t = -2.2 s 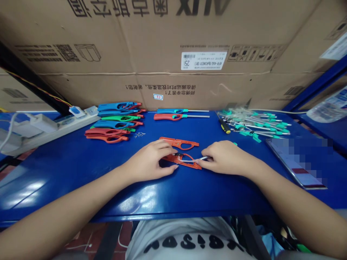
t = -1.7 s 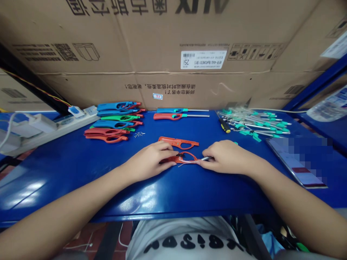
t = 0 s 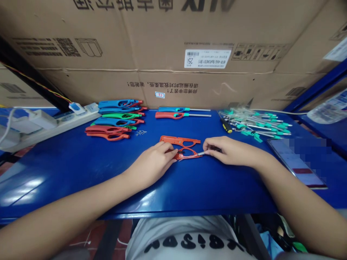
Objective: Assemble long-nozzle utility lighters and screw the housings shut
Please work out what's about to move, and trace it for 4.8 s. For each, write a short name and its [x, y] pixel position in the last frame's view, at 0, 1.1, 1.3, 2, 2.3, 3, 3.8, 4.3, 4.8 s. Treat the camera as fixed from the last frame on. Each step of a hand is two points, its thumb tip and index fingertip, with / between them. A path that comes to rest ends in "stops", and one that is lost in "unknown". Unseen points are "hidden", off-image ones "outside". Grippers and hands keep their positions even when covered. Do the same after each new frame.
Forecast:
metal nozzle tube with green tip: [204, 153] [204, 154] [204, 153] [233, 151] [233, 151] [221, 153] [209, 155] stops
left hand: [176, 159]/[179, 155] [178, 159]/[180, 156] [178, 159]/[180, 156] [181, 163]/[186, 155] [182, 163]/[188, 158] [181, 164]/[190, 156] [179, 164]/[187, 163] [177, 164]/[189, 162] [179, 165]/[190, 162]
right hand: [206, 152]/[206, 155] [206, 152]/[212, 158] [207, 152]/[213, 158] [192, 153]/[192, 155] [192, 153]/[194, 159] [197, 159]/[198, 159] [201, 157]/[199, 157] [201, 159]/[197, 162] [201, 159]/[196, 162]

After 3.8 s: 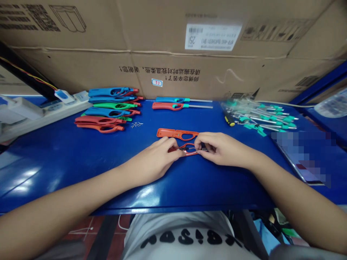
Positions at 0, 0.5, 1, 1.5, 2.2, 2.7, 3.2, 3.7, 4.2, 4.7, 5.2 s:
metal nozzle tube with green tip: [209, 149] [209, 151] [209, 151] [206, 149] [220, 148] [220, 149] [220, 149] [222, 149] [219, 150] stops
left hand: [177, 158]/[186, 158] [175, 158]/[188, 156] [177, 159]/[189, 157] [176, 160]/[186, 155] [171, 159]/[187, 155] [172, 158]/[183, 156] [172, 158]/[182, 157] [173, 156]/[183, 155] [174, 157]/[180, 157] [174, 157]/[181, 155] [175, 155]/[185, 147]
right hand: [201, 151]/[198, 152] [201, 154]/[196, 157] [200, 154]/[195, 157] [205, 145]/[196, 144] [247, 121]/[245, 119] [252, 120]/[249, 117] [250, 122]/[247, 120] [255, 119]/[249, 117] [217, 134]/[213, 136] [214, 142]/[211, 138] [211, 130]/[209, 132]

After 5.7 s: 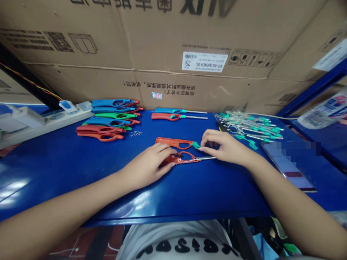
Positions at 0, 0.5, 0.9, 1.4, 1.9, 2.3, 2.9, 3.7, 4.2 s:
metal nozzle tube with green tip: [208, 158] [218, 156] [226, 154] [222, 150] [224, 149] [223, 147] [222, 147] [221, 147] [212, 151]
green plastic trigger: [196, 145] [184, 155] [182, 158] [181, 157] [183, 158] stops
right hand: [200, 149]/[202, 150] [191, 156]/[191, 158] [188, 159]/[189, 162] [188, 159]/[189, 162] [194, 160]/[189, 162] [188, 164]/[184, 159] [189, 158]/[186, 157] [191, 162]/[179, 159] [224, 127]/[221, 126]

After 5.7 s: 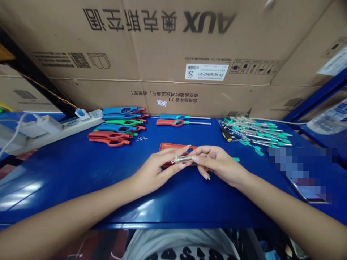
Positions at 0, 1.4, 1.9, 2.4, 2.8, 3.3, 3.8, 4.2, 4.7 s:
red lighter housing half: [175, 164] [182, 164] stops
translucent gas cartridge: [183, 159] [174, 155] [173, 157] [173, 162] stops
left hand: [185, 167]/[193, 153] [177, 152]/[176, 163] [178, 160]/[178, 161] [181, 164]/[184, 164] [181, 166]/[184, 165] stops
right hand: [192, 158]/[190, 159] [191, 166]/[191, 162] [191, 158]/[194, 156] [188, 163]/[190, 163] stops

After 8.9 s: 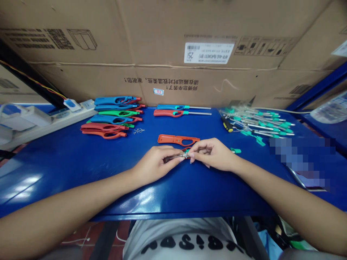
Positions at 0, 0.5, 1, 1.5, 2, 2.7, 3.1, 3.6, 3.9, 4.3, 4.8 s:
left hand: [183, 159]/[188, 157] [184, 159]/[188, 157] [183, 159]/[188, 156] [183, 159]/[189, 155] [183, 158]/[188, 153] [180, 155]/[183, 149] [177, 157]/[177, 154] [174, 155]/[178, 154] [175, 157]/[179, 156] stops
right hand: [187, 156]/[189, 157] [186, 157]/[189, 158] [187, 153]/[189, 156] [187, 152]/[190, 156] [187, 152]/[189, 155] [188, 147]/[189, 152] [190, 146]/[189, 148] [190, 150]/[186, 147] [191, 161]/[177, 154] [191, 161]/[177, 157] [192, 158]/[180, 155]

